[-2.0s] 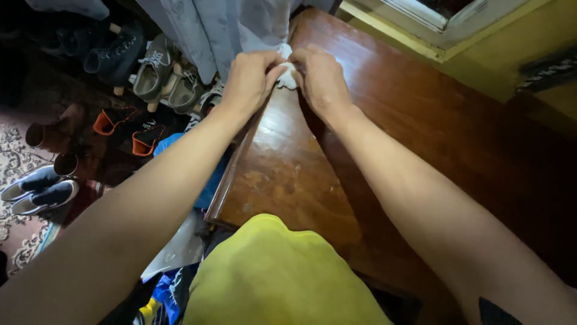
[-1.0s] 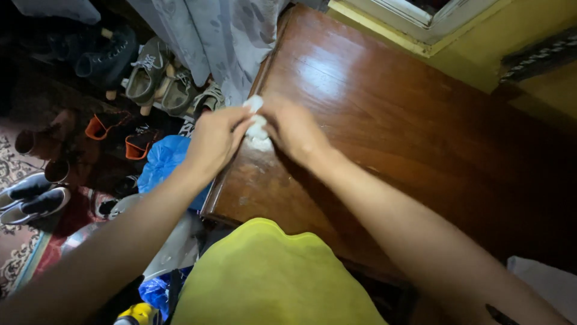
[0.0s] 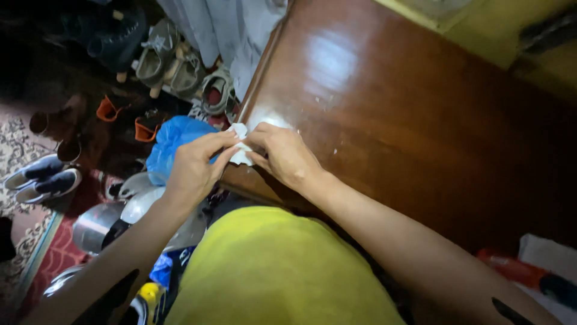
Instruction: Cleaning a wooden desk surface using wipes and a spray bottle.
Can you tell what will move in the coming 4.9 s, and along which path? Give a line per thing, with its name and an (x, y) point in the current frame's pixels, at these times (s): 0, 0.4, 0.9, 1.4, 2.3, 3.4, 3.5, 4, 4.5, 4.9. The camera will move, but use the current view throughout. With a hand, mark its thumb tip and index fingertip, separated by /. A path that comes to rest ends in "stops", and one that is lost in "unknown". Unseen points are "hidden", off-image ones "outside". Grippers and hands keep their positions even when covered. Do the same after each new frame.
crumpled white wipe: (240, 144) (224, 198) (263, 227) (245, 213) (239, 186) (303, 257) (323, 268) (307, 266) (303, 257) (379, 289)
left hand: (238, 149)/(236, 138) (218, 212)/(219, 198) (257, 243)/(261, 235) (234, 223)/(236, 216) (230, 192)/(228, 185) (284, 267)/(292, 262) (305, 277)/(313, 273) (289, 276)/(297, 271) (285, 268)/(296, 263) (361, 294)/(372, 296)
right hand: (248, 155)/(248, 146) (238, 211)/(231, 200) (277, 242)/(273, 230) (263, 223)/(251, 209) (255, 191)/(245, 181) (305, 274)/(311, 264) (325, 283)/(331, 274) (309, 280)/(314, 274) (306, 273)/(310, 267) (375, 302)/(384, 297)

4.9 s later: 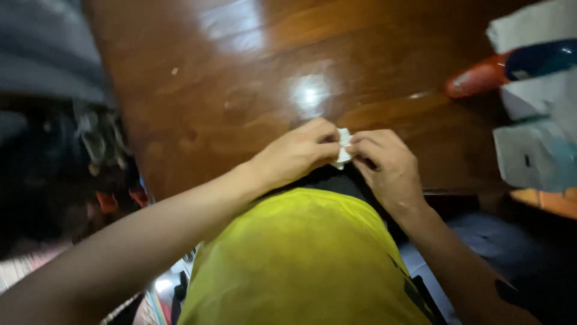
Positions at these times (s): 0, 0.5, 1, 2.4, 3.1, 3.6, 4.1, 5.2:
crumpled white wipe: (343, 147) (407, 162) (417, 175) (407, 164) (376, 97) (374, 58) (367, 15) (348, 16)
left hand: (330, 162)/(340, 157) (385, 168)/(402, 163) (398, 177)/(417, 175) (398, 160)/(403, 156) (370, 90)/(378, 85) (365, 55)/(376, 51) (364, 13)/(368, 5) (339, 20)/(340, 16)
right hand: (353, 161)/(351, 149) (407, 180)/(416, 169) (411, 186)/(423, 178) (411, 166)/(416, 155) (390, 94)/(387, 80) (393, 53)/(381, 35) (386, 13)/outside (354, 24)/(354, 11)

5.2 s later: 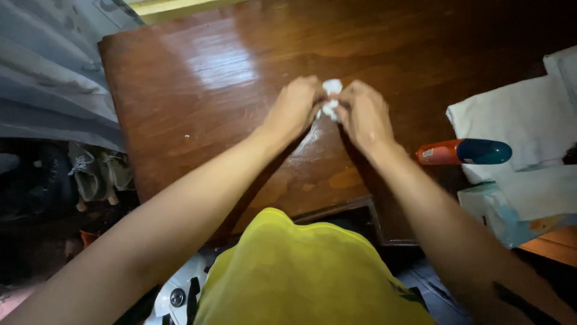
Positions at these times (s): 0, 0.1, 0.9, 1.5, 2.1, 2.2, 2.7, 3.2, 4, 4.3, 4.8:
crumpled white wipe: (331, 99) (331, 114) (393, 105) (422, 86) (425, 48) (425, 51) (422, 75) (399, 97) (306, 121) (315, 59) (307, 85)
left hand: (324, 102)/(325, 99) (323, 120)/(329, 115) (380, 95)/(388, 94) (415, 75)/(415, 76) (415, 42)/(424, 39) (416, 43)/(425, 40) (406, 71)/(411, 69) (380, 98)/(385, 91) (296, 126)/(302, 121) (309, 56)/(308, 55) (301, 83)/(301, 87)
right hand: (336, 105)/(335, 95) (339, 123)/(334, 112) (413, 89)/(402, 84) (430, 75)/(427, 68) (439, 40)/(430, 35) (440, 42)/(431, 38) (436, 74)/(431, 67) (413, 102)/(408, 89) (321, 126)/(310, 115) (335, 64)/(320, 54) (325, 81)/(315, 74)

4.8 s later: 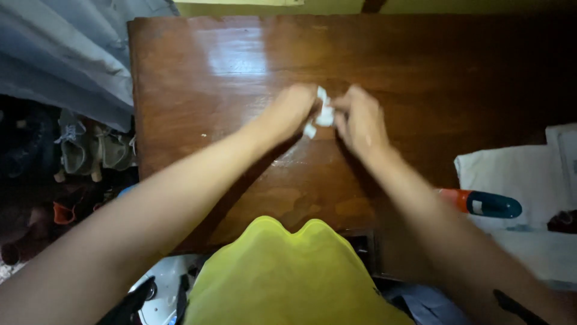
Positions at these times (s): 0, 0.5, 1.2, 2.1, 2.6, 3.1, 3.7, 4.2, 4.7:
crumpled white wipe: (323, 111) (255, 142) (258, 60) (349, 144) (365, 140) (365, 171) (382, 144) (368, 181) (391, 138)
left hand: (317, 108)/(317, 112) (246, 138)/(246, 138) (247, 51)/(246, 51) (342, 136)/(345, 131) (360, 128)/(360, 127) (358, 173)/(365, 169) (375, 143)/(380, 142) (354, 177)/(358, 173) (341, 154)/(346, 150)
right hand: (342, 112)/(333, 103) (271, 145)/(256, 136) (267, 51)/(263, 44) (360, 147)/(356, 134) (378, 144)/(376, 135) (368, 182)/(370, 172) (392, 149)/(392, 140) (360, 193)/(365, 172) (402, 139)/(407, 137)

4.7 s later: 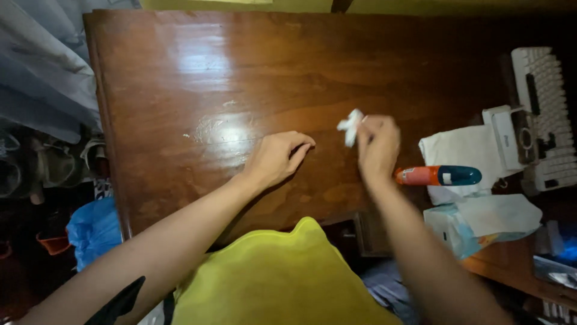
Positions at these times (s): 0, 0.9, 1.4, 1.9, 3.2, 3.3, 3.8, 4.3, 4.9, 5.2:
crumpled white wipe: (352, 126) (339, 139) (408, 117) (386, 125) (391, 104) (394, 87) outside (329, 12) (256, 40) (195, 27)
left hand: (307, 147)/(311, 142) (326, 145)/(326, 142) (336, 143)/(335, 141) (351, 132)/(353, 123) (354, 127)/(354, 120) (355, 123)/(353, 117) (351, 117)/(347, 112) (365, 123)/(355, 120) (371, 129)/(364, 122) (373, 128)/(360, 123)
right hand: (362, 126)/(365, 124) (354, 136)/(353, 125) (415, 116)/(409, 112) (394, 125)/(394, 118) (396, 104)/(400, 97) (399, 87)/(403, 82) (413, 2)/(413, 1) (338, 11)/(339, 1) (260, 42)/(256, 32) (196, 12)/(189, 1)

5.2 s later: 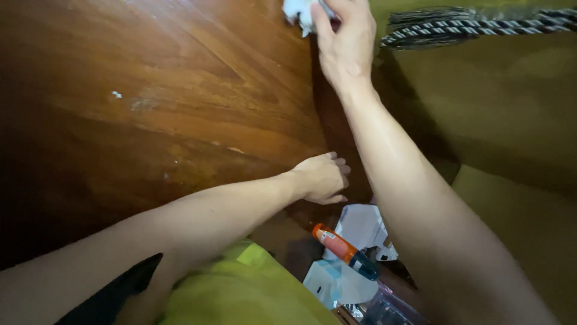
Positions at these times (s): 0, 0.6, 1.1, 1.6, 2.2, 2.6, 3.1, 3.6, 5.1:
crumpled white wipe: (301, 12) (346, 81) (405, 144) (366, 55) (353, 90) (383, 109) (351, 31) (302, 1) (339, 43)
left hand: (343, 202)/(333, 188) (346, 213)/(332, 201) (346, 94)/(333, 87) (327, 61)/(303, 58) (317, 58)/(300, 57) (315, 60)/(299, 57) (320, 56)/(302, 57) (298, 60)/(284, 57) (268, 33)/(251, 37)
right hand: (316, 5)/outside (357, 84)/(357, 74) (402, 148)/(405, 144) (372, 62)/(374, 52) (359, 98)/(364, 88) (386, 115)/(391, 108) (360, 39)/(361, 30) (305, 11)/outside (346, 55)/(350, 40)

